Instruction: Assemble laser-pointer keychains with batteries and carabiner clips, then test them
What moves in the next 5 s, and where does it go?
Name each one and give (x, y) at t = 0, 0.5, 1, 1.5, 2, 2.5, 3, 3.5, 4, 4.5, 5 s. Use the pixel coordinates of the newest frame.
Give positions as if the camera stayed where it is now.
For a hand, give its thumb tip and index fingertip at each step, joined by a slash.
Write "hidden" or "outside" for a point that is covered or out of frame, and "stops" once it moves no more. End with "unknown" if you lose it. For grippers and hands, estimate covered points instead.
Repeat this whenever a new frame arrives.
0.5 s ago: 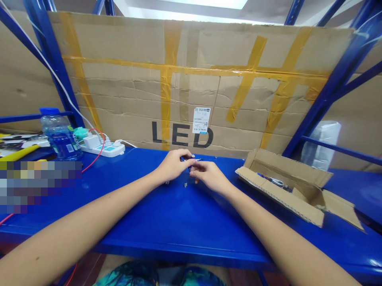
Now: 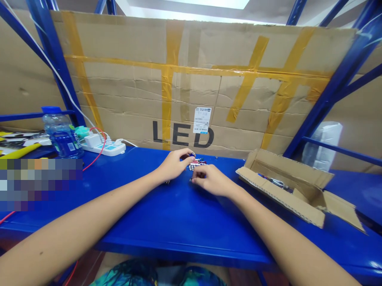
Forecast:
blue laser pointer: (191, 158) (195, 164) (197, 166) (197, 166) (197, 165) (199, 167) (199, 165) (200, 165) (198, 164) (198, 167) (197, 164)
small metal end cap: (191, 180) (200, 163) (199, 168) (200, 166) (201, 165) hidden hidden hidden hidden hidden hidden
left hand: (195, 158)/(196, 158) (199, 166)/(200, 165) (197, 170)/(200, 171) (196, 169)/(198, 171) (197, 168)/(201, 167) (198, 170)/(199, 170) (199, 168)/(200, 171) (198, 169)/(202, 169) (198, 167)/(201, 166) (197, 170)/(200, 168) (198, 165)/(199, 167)
right hand: (193, 179)/(196, 183) (201, 164)/(202, 168) (200, 169)/(204, 177) (204, 169)/(199, 174) (199, 169)/(204, 175) (201, 170)/(207, 176) (203, 168)/(209, 174) (203, 168)/(208, 172) (201, 165)/(207, 173) stops

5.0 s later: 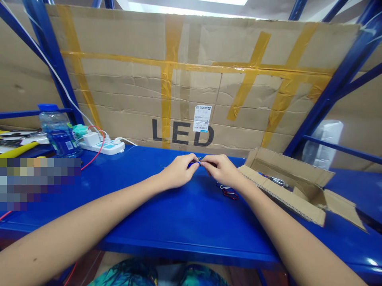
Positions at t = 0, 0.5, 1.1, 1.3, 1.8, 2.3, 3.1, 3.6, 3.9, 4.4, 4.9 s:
right hand: (201, 163)/(204, 172) (200, 166)/(204, 175) (202, 163)/(206, 171) (201, 165)/(206, 174) (200, 164)/(205, 172) (201, 164)/(204, 172) (199, 166)/(205, 174) (201, 163)/(205, 172) (200, 165)/(207, 173) (202, 167)/(205, 172) (216, 172)/(221, 176)

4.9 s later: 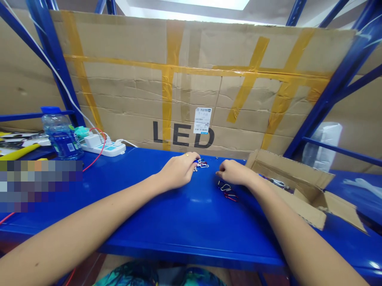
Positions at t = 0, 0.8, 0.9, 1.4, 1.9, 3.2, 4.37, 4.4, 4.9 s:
blue carabiner clip: (218, 175) (202, 167) (203, 167) (204, 165) (205, 164) (207, 176) hidden hidden hidden
left hand: (195, 164)/(199, 160) (196, 170)/(197, 172) (197, 169)/(197, 171) (197, 168)/(197, 170) (198, 168)/(200, 164) (199, 160)/(199, 161) (176, 136)/(193, 147) stops
right hand: (216, 173)/(222, 178) (204, 173)/(204, 173) (204, 169)/(206, 170) (203, 167)/(208, 166) (204, 164)/(208, 168) (199, 166)/(199, 171) (201, 166)/(208, 169) (201, 165)/(208, 169) (206, 162)/(205, 165)

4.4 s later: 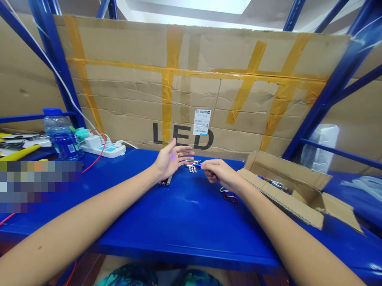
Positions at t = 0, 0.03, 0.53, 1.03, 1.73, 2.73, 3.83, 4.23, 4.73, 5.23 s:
right hand: (200, 167)/(207, 170) (200, 167)/(207, 170) (205, 164)/(204, 166) (205, 164)/(200, 165) (205, 163)/(200, 164) (205, 163)/(200, 163) (207, 162)/(201, 162) (207, 159)/(205, 163) (206, 159)/(205, 164) (204, 161)/(204, 166)

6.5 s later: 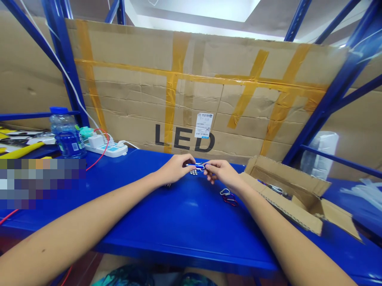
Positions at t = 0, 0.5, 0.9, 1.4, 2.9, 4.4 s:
blue laser pointer: (197, 166) (195, 153) (194, 156) (193, 159) hidden hidden
silver laser pointer: (170, 182) (170, 182) (170, 182) (170, 182) (170, 182) (206, 164)
left hand: (196, 167)/(196, 166) (191, 153)/(194, 153) (189, 157)/(192, 156) (189, 159)/(192, 159) (179, 162)/(180, 164) (191, 186)/(188, 174)
right hand: (202, 166)/(205, 171) (203, 154)/(200, 155) (201, 158)/(197, 157) (203, 160)/(195, 160) (196, 171)/(188, 171) (209, 170)/(205, 164)

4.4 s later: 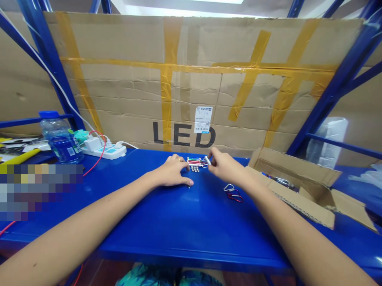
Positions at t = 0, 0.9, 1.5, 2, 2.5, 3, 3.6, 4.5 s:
silver laser pointer: (208, 160) (213, 157) (210, 162) (209, 164) (207, 165) (206, 168) (204, 171) (197, 178)
stack of button batteries: (192, 169) (192, 169) (193, 169) (193, 169) (192, 176) (194, 178) stops
left hand: (194, 184)/(189, 172) (222, 194)/(223, 192) (193, 170)/(197, 172) (191, 170)/(193, 174) (188, 173)/(192, 176) (187, 179)/(189, 179) (186, 178)/(188, 179) (185, 180)/(187, 182)
right hand: (211, 167)/(207, 161) (218, 163)/(212, 156) (214, 169)/(211, 162) (213, 170)/(210, 163) (210, 173)/(209, 168) (209, 176)/(206, 176) (214, 181)/(205, 177) (200, 186)/(198, 187)

